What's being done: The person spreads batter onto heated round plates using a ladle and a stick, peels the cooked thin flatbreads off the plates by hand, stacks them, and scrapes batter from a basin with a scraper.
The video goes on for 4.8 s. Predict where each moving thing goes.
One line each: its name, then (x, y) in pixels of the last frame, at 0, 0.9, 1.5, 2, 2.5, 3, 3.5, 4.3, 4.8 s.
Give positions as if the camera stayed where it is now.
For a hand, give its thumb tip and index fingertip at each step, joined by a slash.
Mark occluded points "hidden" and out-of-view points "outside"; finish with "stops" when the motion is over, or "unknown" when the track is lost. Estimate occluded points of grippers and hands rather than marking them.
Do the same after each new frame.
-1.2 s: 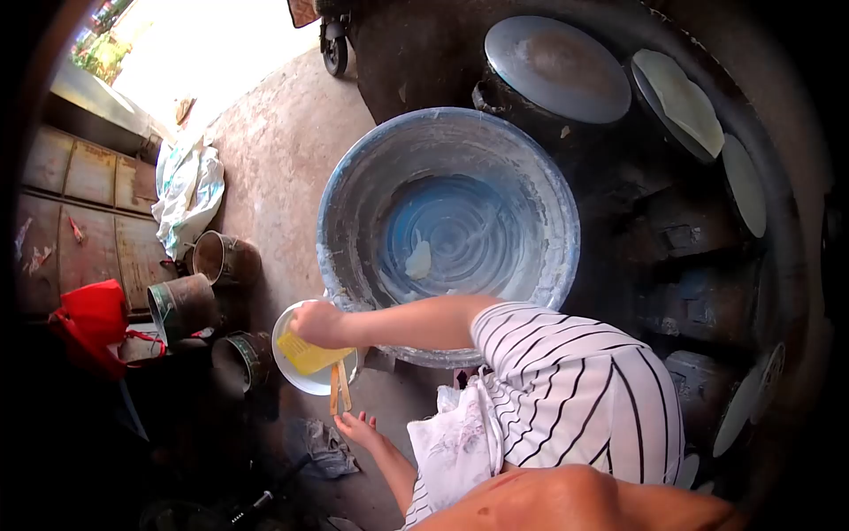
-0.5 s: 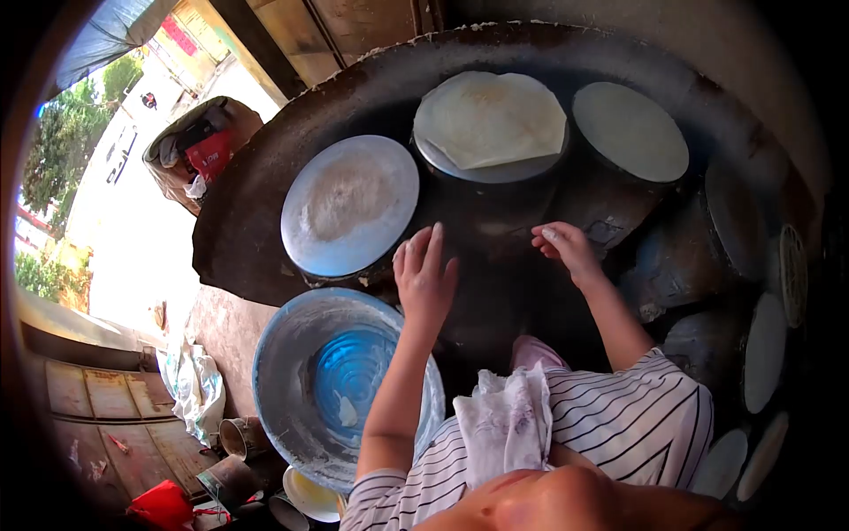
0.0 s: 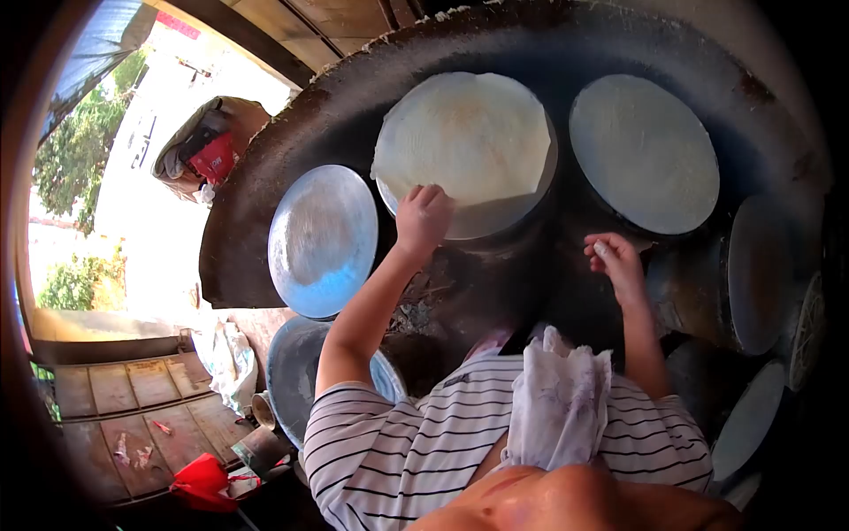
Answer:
thin round flatbread: (462, 139) (584, 208) outside outside outside hidden (724, 519) stops
left hand: (446, 209)/(445, 203) (547, 103)/(546, 92) (702, 526)/(705, 519) (689, 528)/(694, 520) unknown
right hand: (597, 246)/(589, 241) (708, 264)/(719, 233) outside outside outside unknown

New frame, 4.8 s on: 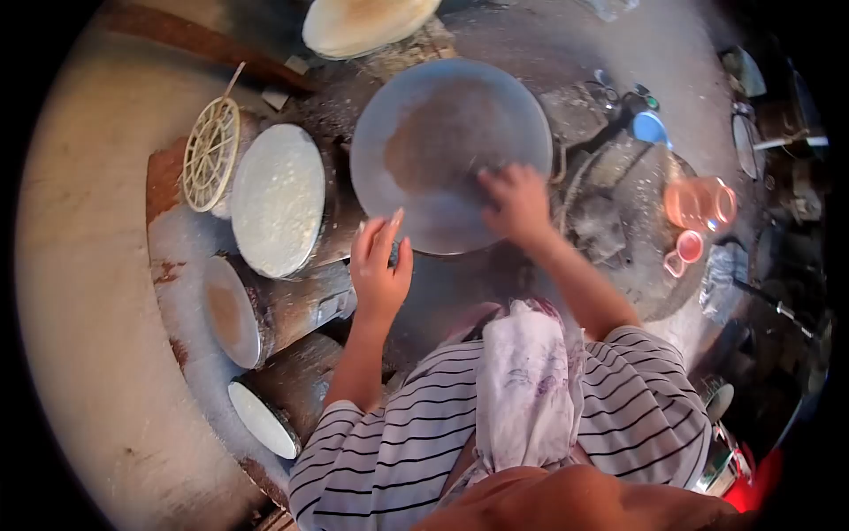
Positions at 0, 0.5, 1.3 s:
dark scrubbing pad: (475, 181) (447, 171) (447, 171)
small pink cup: (688, 247) (688, 247) (695, 274)
left hand: (402, 240)/(400, 214) (425, 213)/(421, 187) (682, 265)/(695, 246)
right hand: (494, 206)/(486, 173) (496, 196)/(504, 161) (713, 273)/(702, 270)

